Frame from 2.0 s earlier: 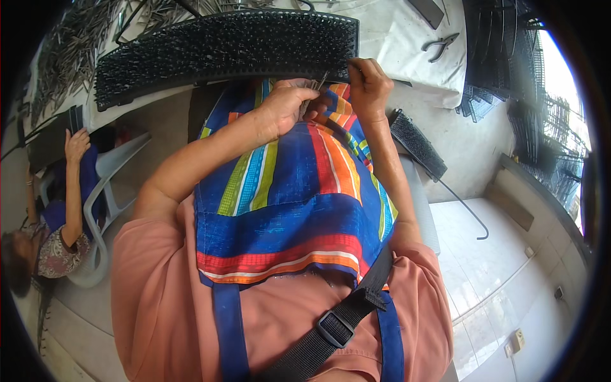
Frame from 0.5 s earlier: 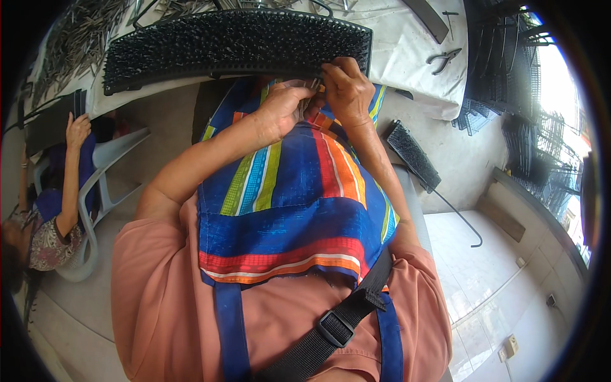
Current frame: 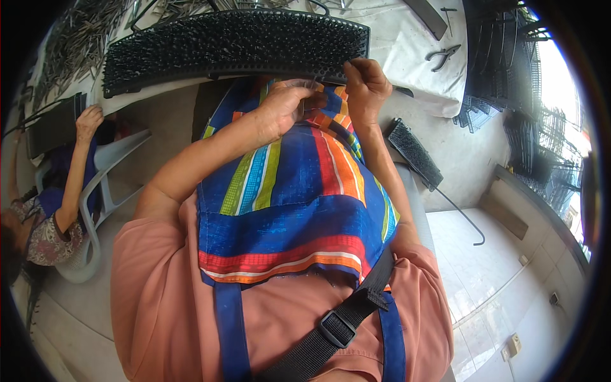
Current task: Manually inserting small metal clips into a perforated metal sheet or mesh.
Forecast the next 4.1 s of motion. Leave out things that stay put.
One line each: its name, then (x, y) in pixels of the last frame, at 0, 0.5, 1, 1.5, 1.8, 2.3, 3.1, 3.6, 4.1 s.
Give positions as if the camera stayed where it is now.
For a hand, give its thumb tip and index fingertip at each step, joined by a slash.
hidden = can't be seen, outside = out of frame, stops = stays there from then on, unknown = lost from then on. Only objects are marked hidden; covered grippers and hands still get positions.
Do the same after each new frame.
small bunch of metal clips: (305, 98) (309, 92) (315, 95) (315, 94) (317, 96) hidden hidden hidden hidden
left hand: (314, 91)/(320, 86) (316, 88)/(322, 82) (322, 94)/(332, 88) (319, 97)/(328, 90) (323, 99)/(334, 89) (327, 96)/(334, 90) (328, 99)/(336, 98) (324, 99)/(333, 98) outside
right hand: (346, 65)/(347, 64) (330, 71)/(328, 63) (339, 77)/(338, 76) (340, 74)/(339, 67) (335, 84)/(336, 69) (354, 73)/(354, 72) (345, 79)/(346, 64) (344, 84)/(353, 72) (352, 101)/(365, 88)

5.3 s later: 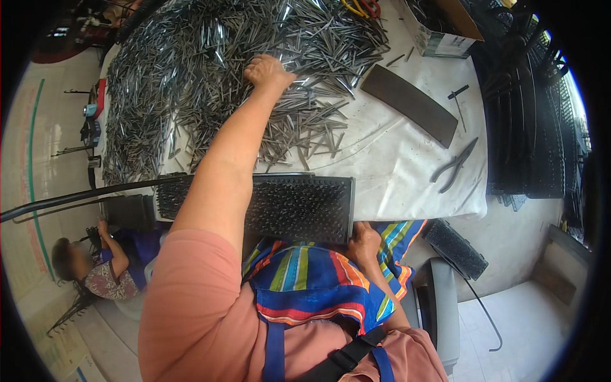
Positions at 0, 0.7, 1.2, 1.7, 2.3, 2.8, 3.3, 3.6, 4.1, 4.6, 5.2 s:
large handful of metal clips: hidden (261, 83) (278, 77) (297, 83) (316, 96) (316, 136) (300, 285) (297, 265) (303, 262) (300, 266) (297, 257)
left hand: (291, 77)/(254, 57) (270, 92)/(262, 80) (286, 80)/(284, 77) (324, 92)/(313, 80) (314, 80)/(313, 77) (303, 126)/(307, 121) (303, 300)/(321, 286) (307, 277)/(314, 269) (312, 276)/(320, 265) (309, 276)/(317, 266) (307, 267)/(310, 262)
right hand: (355, 235)/(354, 224) (352, 233)/(352, 225) (376, 229)/(378, 225) (341, 83)/(317, 81) (343, 74)/(321, 77) (331, 127)/(331, 123) (304, 280)/(294, 265) (328, 263)/(321, 261) (322, 265)/(321, 266) (314, 269)/(314, 268) (322, 265)/(322, 264)

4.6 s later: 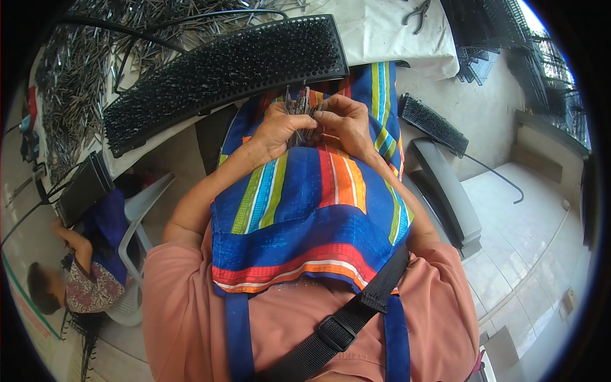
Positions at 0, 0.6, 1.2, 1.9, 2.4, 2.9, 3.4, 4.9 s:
large handful of metal clips: (300, 115) (292, 106) (284, 118) (291, 100) (299, 97) (302, 96) stops
left hand: (315, 124)/(320, 109) (307, 116)/(310, 108) (305, 131)/(306, 123) (314, 109)/(313, 102) (320, 103)/(320, 97) (320, 100)/(321, 94) stops
right hand: (319, 112)/(318, 110) (324, 109)/(324, 108) (341, 61)/(342, 59) (319, 89)/(320, 86) (343, 62)/(346, 61) (335, 65)/(336, 58) (336, 72)/(336, 66) (339, 68)/(338, 61)

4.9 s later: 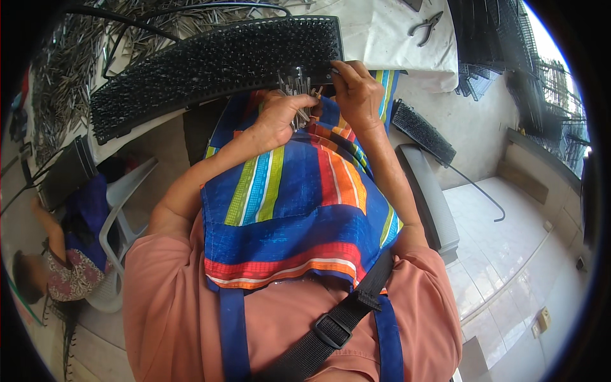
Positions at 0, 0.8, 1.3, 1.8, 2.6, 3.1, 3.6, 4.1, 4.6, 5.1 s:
black clip-filled mesh rack with hook: (216, 67) (216, 67) (216, 67) (216, 67) (190, 80) (327, 54) (415, 147) (357, 153) (355, 139) (365, 127)
large handful of metal clips: (298, 95) (303, 108) (270, 110) (233, 114) (144, 135) (231, 61) (407, 121) (415, 66) (408, 69) (409, 64)
left hand: (317, 101)/(319, 95) (318, 118)/(322, 108) (316, 158)/(328, 143) (248, 114)/(249, 112) (150, 122)/(148, 125) (254, 67)/(251, 65) (406, 134)/(405, 132) (410, 67)/(414, 62) (403, 62)/(417, 61) (407, 63)/(417, 59)
right hand: (338, 73)/(338, 66) (343, 71)/(344, 68) (295, 120)/(291, 102) (298, 87)/(296, 78) (127, 38)/(163, 35) (428, 48)/(417, 67) (444, 208)/(425, 214) (379, 180)/(371, 189) (368, 153)/(364, 162) (377, 137)/(375, 144)

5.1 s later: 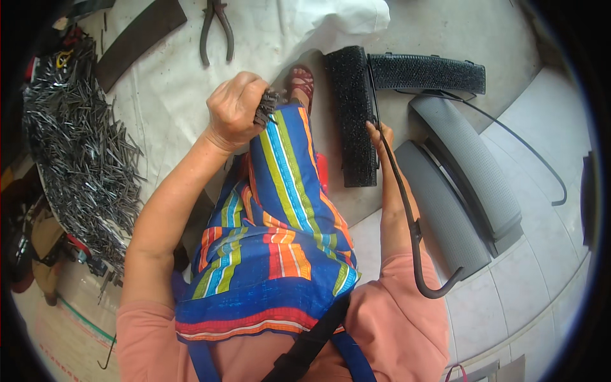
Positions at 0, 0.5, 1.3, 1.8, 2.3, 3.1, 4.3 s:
black clip-filled mesh rack with hook: (354, 115) (359, 114) (365, 124) stops
large handful of metal clips: (266, 106) (273, 103) (286, 104) (280, 109) (272, 109) (287, 106) (285, 99)
left hand: (268, 98)/(267, 87) (273, 97)/(270, 91) (279, 97)/(279, 90) (283, 102)/(279, 95) (274, 102)/(268, 95) (285, 101)/(281, 96) (286, 93)/(279, 89)
right hand: (368, 125)/(373, 131) (384, 127)/(387, 131) unknown

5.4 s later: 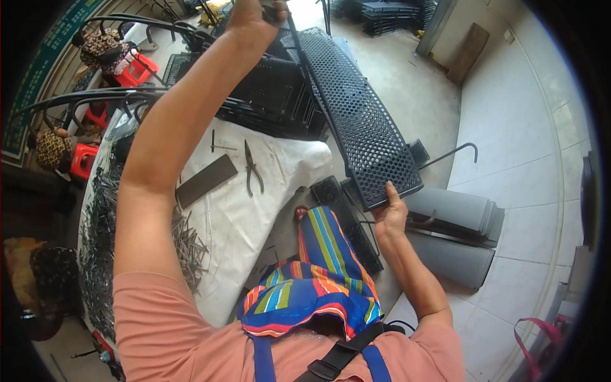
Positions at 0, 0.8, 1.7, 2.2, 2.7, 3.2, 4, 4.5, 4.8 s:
large handful of metal clips: (272, 11) (206, 219) (128, 317) (214, 306) (209, 265) (203, 265) (201, 271) (218, 271) (261, 260)
empty black mesh rack with hook: (358, 119) (268, 237) (211, 295) (226, 276) stops
grey perforated metal sheet: (447, 260) (447, 260) (447, 260) (447, 260) (447, 260) (442, 256) (443, 212) (432, 219) (424, 265)
left hand: outside (210, 178)/(215, 188) (111, 304)/(116, 305) (200, 292)/(203, 289) (202, 250)/(205, 249) (198, 250)/(201, 249) (196, 256)/(199, 255) (213, 253)/(218, 247) (264, 244)/(265, 243)
right hand: (388, 182)/(384, 180) (350, 186)/(337, 187) (245, 239)/(248, 241) (309, 249)/(315, 258) (467, 270)/(476, 269) (460, 240)/(473, 234) (463, 218)/(462, 226) (446, 218)/(444, 219) (458, 251)/(459, 257)

